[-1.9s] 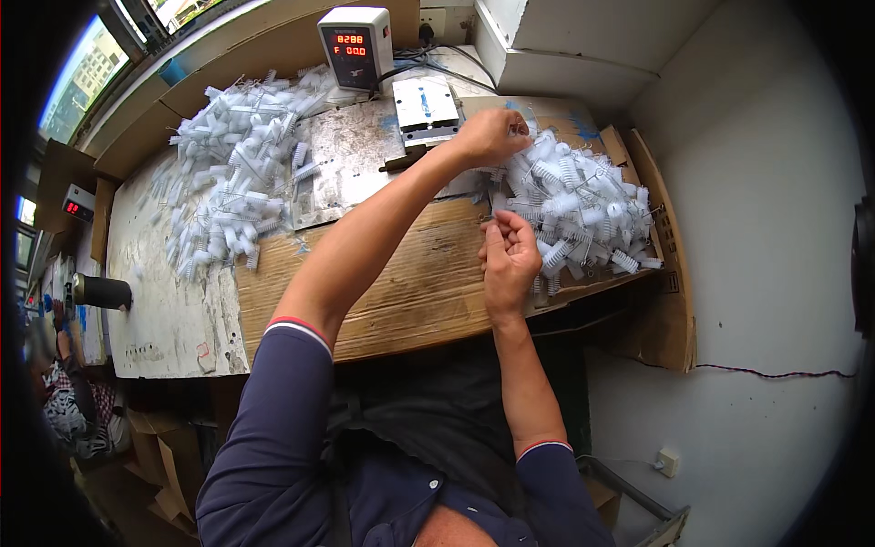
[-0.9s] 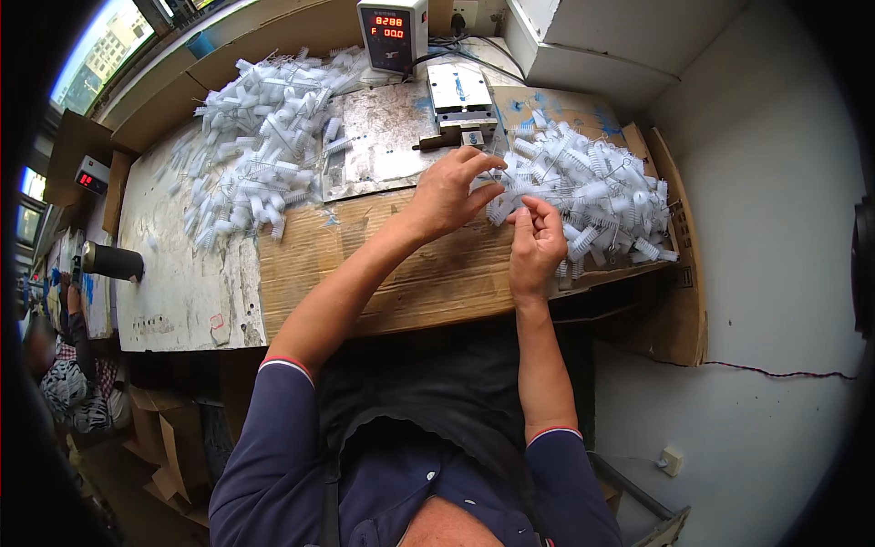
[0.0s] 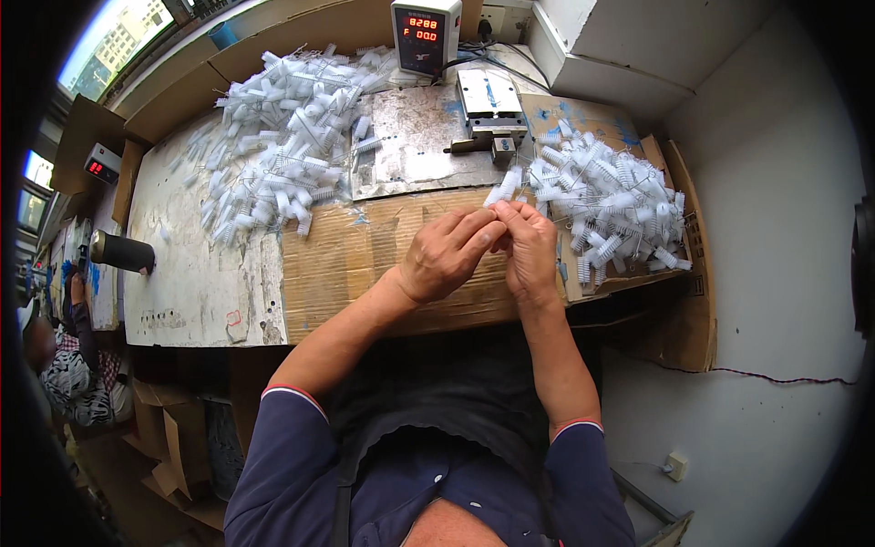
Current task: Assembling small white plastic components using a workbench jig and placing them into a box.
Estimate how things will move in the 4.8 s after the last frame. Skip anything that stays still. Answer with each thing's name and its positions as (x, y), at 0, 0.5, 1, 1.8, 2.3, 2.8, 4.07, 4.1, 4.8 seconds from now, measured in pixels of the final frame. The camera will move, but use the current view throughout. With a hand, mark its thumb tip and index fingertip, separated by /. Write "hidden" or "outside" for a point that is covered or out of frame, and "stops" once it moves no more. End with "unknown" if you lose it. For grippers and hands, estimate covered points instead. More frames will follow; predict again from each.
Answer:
small white bristle brush: (494, 196) (494, 159) (497, 153) (486, 145) (487, 145) (467, 125) hidden hidden hidden
left hand: (488, 236)/(502, 221) (442, 144)/(439, 136) (447, 147)/(446, 139) (453, 154)/(449, 143) (454, 153)/(449, 142) (430, 132)/(428, 132) (411, 120)/(416, 124) (411, 120)/(417, 125) (458, 154)/(453, 146)
right hand: (504, 198)/(492, 208) (499, 175)/(506, 187) (502, 166)/(508, 178) (490, 177)/(494, 178) (428, 219)/(447, 201) (421, 204)/(437, 198) (490, 167)/(499, 178) (490, 167)/(499, 178) (518, 169)/(526, 161)

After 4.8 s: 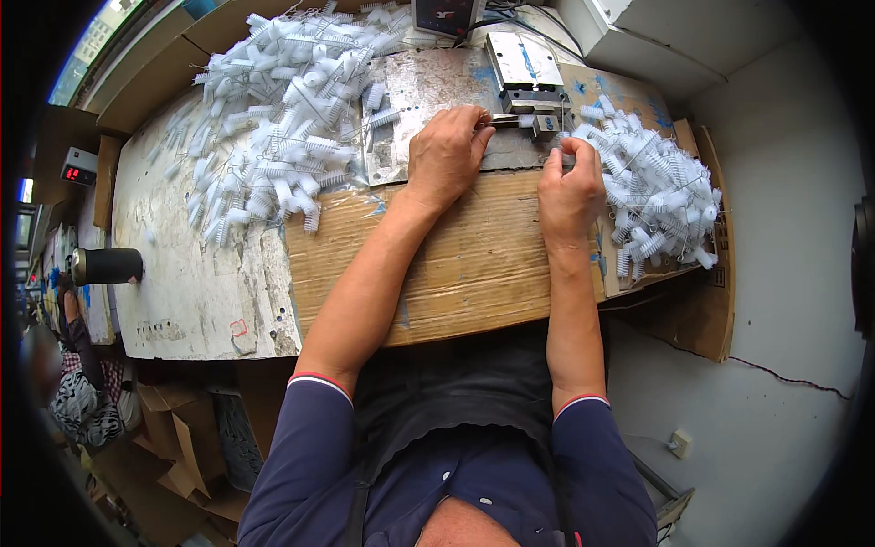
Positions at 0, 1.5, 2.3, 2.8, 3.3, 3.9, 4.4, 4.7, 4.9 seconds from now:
small white bristle brush: hidden (538, 168) (527, 133) (530, 128) (526, 122) (525, 122) (523, 97) (515, 94) (505, 92)
bunch of white bristle brushes: hidden (453, 205) (448, 201) (459, 204) hidden hidden hidden (453, 162) (443, 157)
left hand: (491, 130)/(485, 120) (495, 134)/(496, 125) (469, 117)/(473, 127) (471, 117)/(470, 123) (497, 134)/(486, 123) (491, 125)/(480, 120) (477, 104)/(468, 108) (459, 94)/(458, 102) (450, 92)/(449, 97)
right hand: (558, 150)/(568, 142) (527, 165)/(526, 152) (523, 151)/(527, 166) (533, 138)/(536, 158) (535, 138)/(541, 154) (588, 149)/(594, 158) (574, 146)/(577, 148) (568, 150)/(564, 147) (572, 155)/(571, 149)

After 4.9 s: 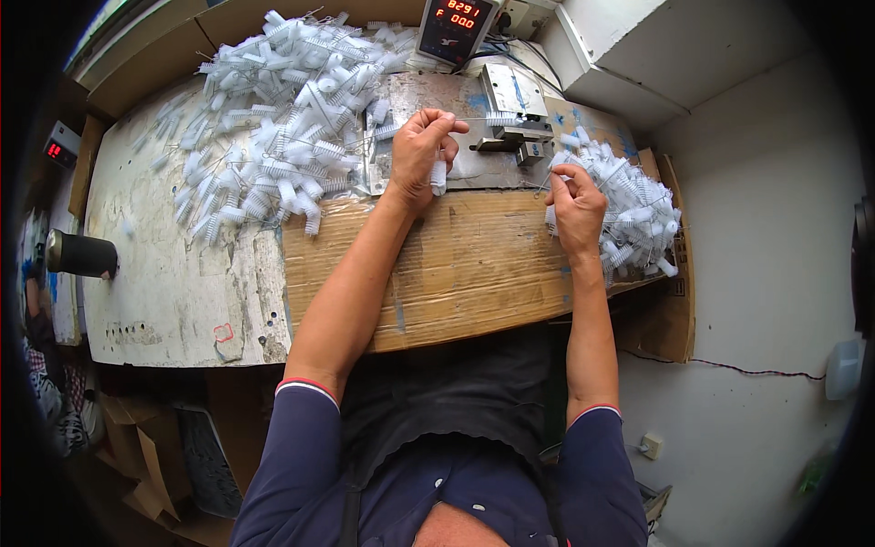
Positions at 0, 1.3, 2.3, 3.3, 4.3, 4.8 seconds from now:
small white bristle brush: hidden (516, 151) (513, 145) (514, 144) (504, 122) (508, 142)
left hand: (451, 114)/(449, 119) (451, 120)/(455, 119) (478, 153)/(477, 141) (476, 159)/(487, 149) (479, 142)/(473, 136) (482, 148)/(477, 143)
right hand: (551, 178)/(551, 173) (520, 168)/(523, 164) (549, 168)/(566, 175) (574, 154)/(573, 160) (518, 162)/(522, 174) (570, 163)/(570, 161)

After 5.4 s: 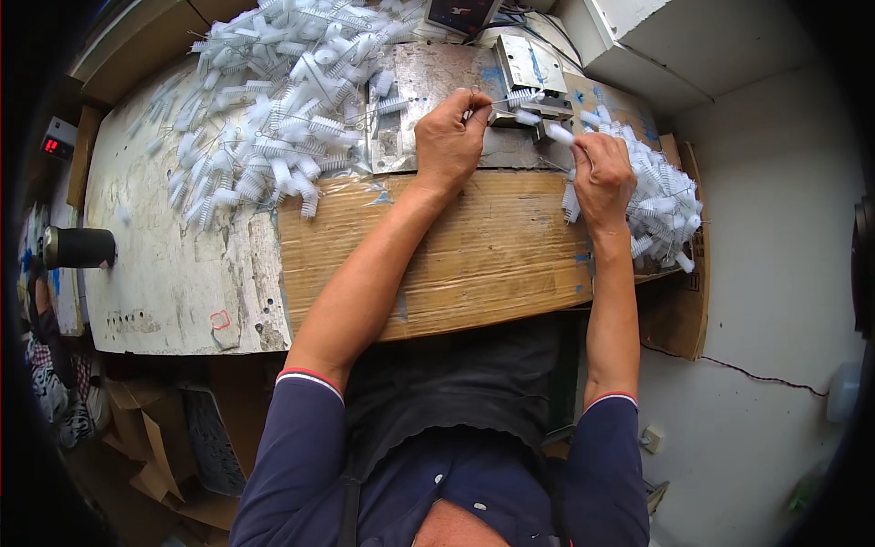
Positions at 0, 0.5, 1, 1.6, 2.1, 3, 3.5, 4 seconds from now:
small white bristle brush: (522, 98) (437, 50) hidden hidden hidden hidden hidden hidden
small white bristle brush: (528, 118) (481, 108) (467, 62) hidden hidden hidden hidden hidden
small white bristle brush: (559, 134) (533, 134) (530, 129) (529, 124) (524, 118) (461, 112) hidden hidden
bunch of white bristle brushes: hidden (444, 136) (451, 153) (471, 190) (466, 178) (452, 150) (445, 155) (458, 168)
left hand: (487, 107)/(484, 105) (434, 79)/(439, 75) (466, 94)/(471, 90) (499, 124)/(498, 119) (489, 118)/(488, 110) (432, 88)/(442, 81) (464, 95)/(469, 86) (477, 104)/(476, 95)
right hand: (577, 143)/(578, 144) (538, 151)/(540, 162) (534, 142)/(534, 156) (564, 169)/(569, 166) (537, 181)/(538, 174) (486, 189)/(504, 191) (530, 152)/(536, 161) (535, 142)/(538, 153)

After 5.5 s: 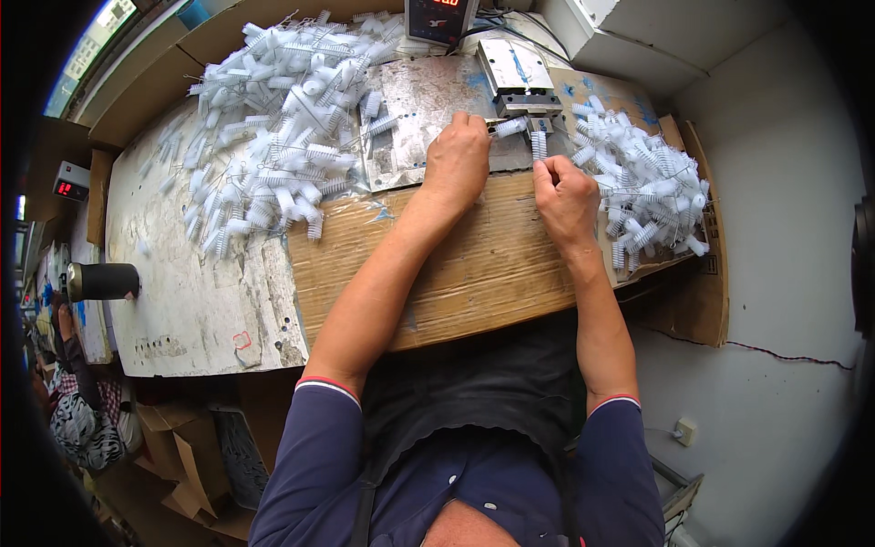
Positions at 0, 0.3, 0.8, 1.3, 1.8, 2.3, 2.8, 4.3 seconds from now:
small white bristle brush: (510, 127) (486, 93) (483, 93) (497, 113) (498, 112) hidden hidden hidden
small white bristle brush: (539, 144) (528, 138) (522, 130) (516, 120) (516, 119) (513, 123) (514, 101) (506, 105)
small white bristle brush: hidden hidden hidden (569, 171) (570, 173) (568, 163) (542, 166) (519, 119)
small white bristle brush: hidden hidden hidden (558, 210) (558, 210) (536, 197) (502, 188) (503, 185)
left hand: (491, 138)/(477, 133) (467, 120)/(463, 118) (468, 117)/(466, 112) (482, 129)/(478, 121) (483, 128)/(479, 120) (481, 134)/(474, 129) (474, 119)/(468, 116) (477, 126)/(471, 121)
right hand: (539, 163)/(543, 173) (533, 154)/(535, 164) (524, 141)/(526, 151) (581, 177)/(587, 173) (582, 186)/(585, 177) (578, 183)/(582, 188) (551, 180)/(551, 186) (534, 179)/(527, 171)

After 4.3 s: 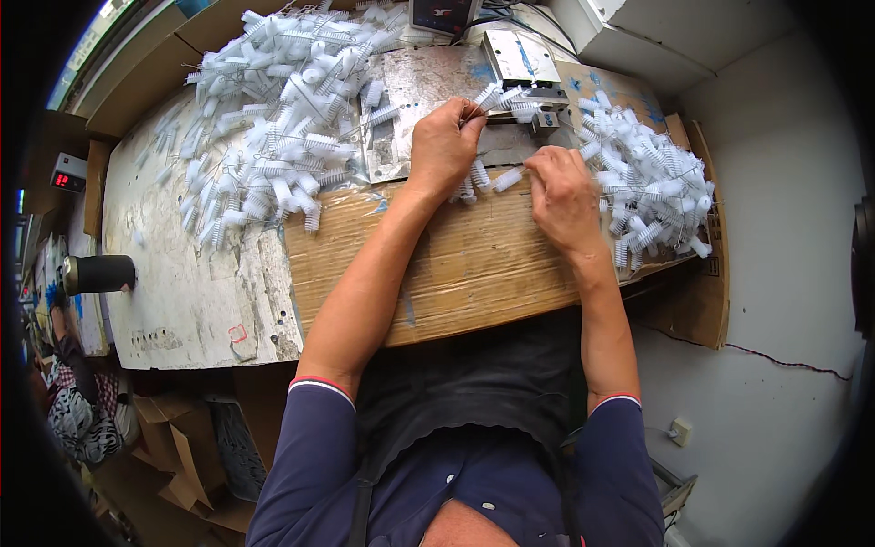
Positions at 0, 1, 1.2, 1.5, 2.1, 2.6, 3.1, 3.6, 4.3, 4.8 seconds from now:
small white bristle brush: (513, 97) (495, 82) (492, 68) (502, 70) (523, 92) hidden hidden hidden hidden hidden
small white bristle brush: (525, 112) (516, 103) (488, 83) (496, 86) (514, 108) (506, 104) hidden hidden hidden hidden
small white bristle brush: (507, 179) (533, 133) (529, 125) (512, 125) (511, 146) (497, 132) (502, 124) (492, 174) (484, 188) (433, 182)
bunch of white bristle brushes: (473, 181) (463, 161) (460, 159) (462, 163) (470, 178) (455, 175) (429, 190) (437, 230) (439, 253) (386, 297)
left hand: (482, 118)/(476, 113) (462, 99)/(462, 86) (458, 96)/(459, 88) (464, 100)/(467, 92) (480, 116)/(477, 112) (462, 113)/(457, 116) (452, 133)/(455, 141) (450, 160)/(449, 161) (444, 182)/(445, 184) (387, 228)/(399, 229)
right hand: (539, 174)/(532, 165) (541, 150)/(544, 157) (537, 142)/(539, 151) (535, 131)/(538, 142) (527, 148)/(532, 149) (551, 142)/(555, 142) (522, 143)/(530, 119) (518, 148)/(515, 156) (506, 169)/(505, 170) (512, 148)/(507, 157)

